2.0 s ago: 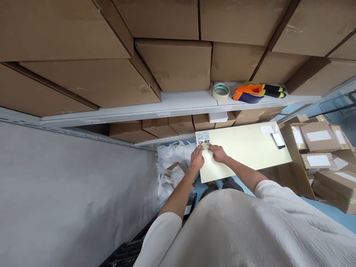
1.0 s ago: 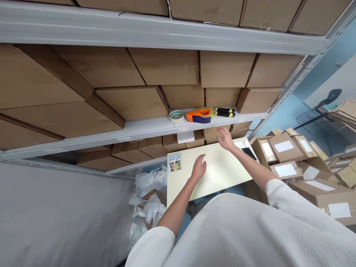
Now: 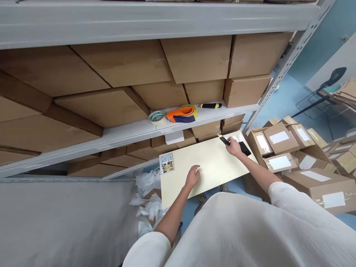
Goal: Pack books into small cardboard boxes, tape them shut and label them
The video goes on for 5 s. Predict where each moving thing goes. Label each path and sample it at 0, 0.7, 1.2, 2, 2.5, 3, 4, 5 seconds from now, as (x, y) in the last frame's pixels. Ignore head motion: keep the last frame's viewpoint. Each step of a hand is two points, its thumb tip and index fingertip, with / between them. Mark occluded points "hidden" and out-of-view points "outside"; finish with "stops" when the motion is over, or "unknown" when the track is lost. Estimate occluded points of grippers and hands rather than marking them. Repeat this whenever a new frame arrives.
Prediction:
black and yellow utility knife: (225, 141) (235, 154) (236, 155) stops
orange and blue tape dispenser: (182, 114) (182, 114) (182, 114) (183, 117) (214, 139) (225, 155) (229, 154) (229, 154)
left hand: (197, 171)/(200, 166) (196, 179)/(199, 175) (193, 177)/(196, 173) (184, 180)/(188, 176) (192, 175)/(196, 171) (194, 180)/(198, 177) (189, 177)/(191, 172) (135, 250)/(132, 241)
right hand: (228, 145)/(227, 140) (236, 159)/(236, 156) (209, 133)/(208, 129) (189, 121)/(188, 117) (216, 145)/(217, 143) (224, 160)/(226, 158) (214, 157)/(214, 155) (162, 203)/(160, 202)

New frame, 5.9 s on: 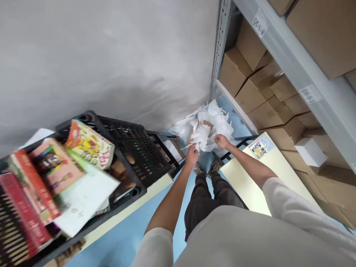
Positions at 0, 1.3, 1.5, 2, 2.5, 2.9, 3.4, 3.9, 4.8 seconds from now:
translucent white foam wrapping sheet: hidden (200, 138) (201, 137) (210, 129) (232, 152) (245, 168) (246, 176) (243, 175) (239, 169)
left hand: (196, 149)/(197, 143) (195, 146)/(195, 142) (196, 146)/(197, 142) (206, 139)/(205, 132) (234, 151)/(233, 153) (244, 177)/(246, 169) (248, 188)/(251, 177) (244, 179)/(246, 167) (243, 168)/(247, 156)
right hand: (216, 140)/(213, 140) (202, 140)/(203, 138) (206, 132)/(205, 130) (218, 120)/(218, 115) (248, 148)/(248, 142) (267, 185)/(267, 177) (269, 195)/(269, 184) (252, 190)/(257, 181) (255, 178)/(257, 171)

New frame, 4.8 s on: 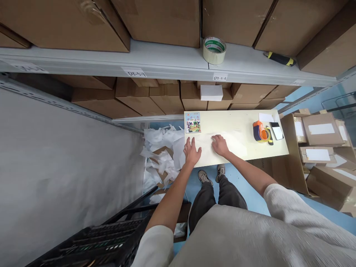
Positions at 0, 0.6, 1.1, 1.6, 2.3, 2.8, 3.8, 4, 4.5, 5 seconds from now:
small book with colorful front and pink back: (193, 122) (193, 122) (196, 121) (221, 126) (226, 142) (226, 142) (225, 139) (223, 139) (211, 143) (216, 142)
translucent white foam wrapping sheet: (204, 149) (205, 149) (205, 149) (205, 149) (205, 149) (211, 143) (209, 145) (209, 143) (206, 146) (212, 144)
left hand: (199, 148)/(193, 138) (196, 144)/(192, 133) (201, 146)/(194, 134) (209, 147)/(208, 140) (222, 153)/(221, 144) (221, 153)/(220, 145) (224, 151)/(224, 144) (226, 147)/(222, 144) (207, 146)/(207, 146) (211, 146)/(209, 141)
right hand: (213, 142)/(211, 137) (200, 132)/(200, 130) (202, 127)/(204, 126) (229, 134)/(230, 134) (239, 148)/(239, 145) (237, 147)/(237, 146) (231, 144)/(232, 140) (229, 140)/(229, 138) (220, 146)/(219, 143) (224, 144)/(224, 141)

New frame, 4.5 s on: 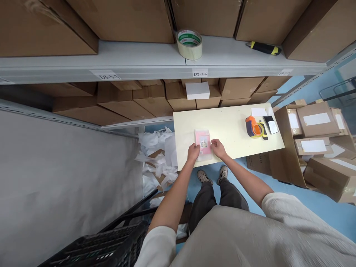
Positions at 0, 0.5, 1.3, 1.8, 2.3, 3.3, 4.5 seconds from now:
small book with colorful front and pink back: (203, 142) (208, 141) (205, 141) (211, 137) (215, 135) stops
black and yellow utility knife: (263, 131) (263, 131) (263, 131) (263, 131) (262, 128) (252, 120) (195, 139)
translucent white foam wrapping sheet: (199, 146) (205, 143) (204, 141) (210, 136) (213, 135) stops
left hand: (198, 146)/(199, 146) (203, 146)/(201, 141) (198, 142)/(199, 142) (208, 147)/(206, 138) (222, 143)/(218, 134) (210, 147)/(207, 140) (184, 152)/(185, 143)
right hand: (212, 145)/(211, 142) (216, 143)/(216, 140) (216, 141)/(216, 139) (231, 140)/(229, 138) (263, 135)/(263, 132) (256, 125)/(252, 125) (196, 142)/(199, 144)

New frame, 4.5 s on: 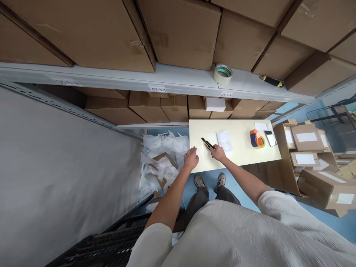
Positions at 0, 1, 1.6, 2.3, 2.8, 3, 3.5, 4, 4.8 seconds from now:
black and yellow utility knife: (208, 145) (218, 157) (241, 141) (270, 89) (266, 86) (267, 85) (272, 87) stops
left hand: (196, 156)/(197, 148) (196, 163)/(198, 154) (199, 160)/(199, 153) (201, 154)/(199, 150) (201, 153)/(199, 150) (202, 153)/(199, 149) (203, 153)/(201, 151) (220, 150)/(220, 144) (210, 144)/(211, 142)
right hand: (209, 147)/(211, 150) (220, 159)/(223, 163) (241, 144)/(239, 143) (275, 94)/(272, 91) (272, 91)/(268, 88) (274, 90)/(269, 87) (243, 127)/(239, 126) (230, 146)/(227, 141) (223, 142)/(220, 143)

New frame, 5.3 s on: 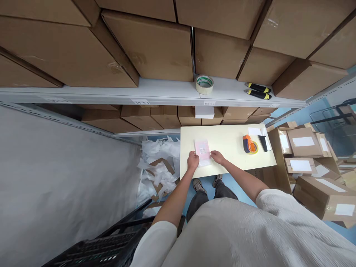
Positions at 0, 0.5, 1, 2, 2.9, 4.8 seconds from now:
small book with colorful front and pink back: (202, 151) (202, 150) (200, 150) (187, 137) (189, 142) hidden
translucent white foam wrapping sheet: (202, 152) (202, 152) (201, 152) (187, 139) (189, 143) hidden
left hand: (196, 156)/(195, 151) (197, 155)/(193, 151) (196, 155)/(195, 153) (184, 145)/(182, 140) (208, 157)/(209, 151) outside
right hand: (211, 156)/(209, 153) (210, 154)/(208, 152) (209, 155)/(208, 152) (194, 146)/(194, 142) (227, 157)/(224, 155) outside

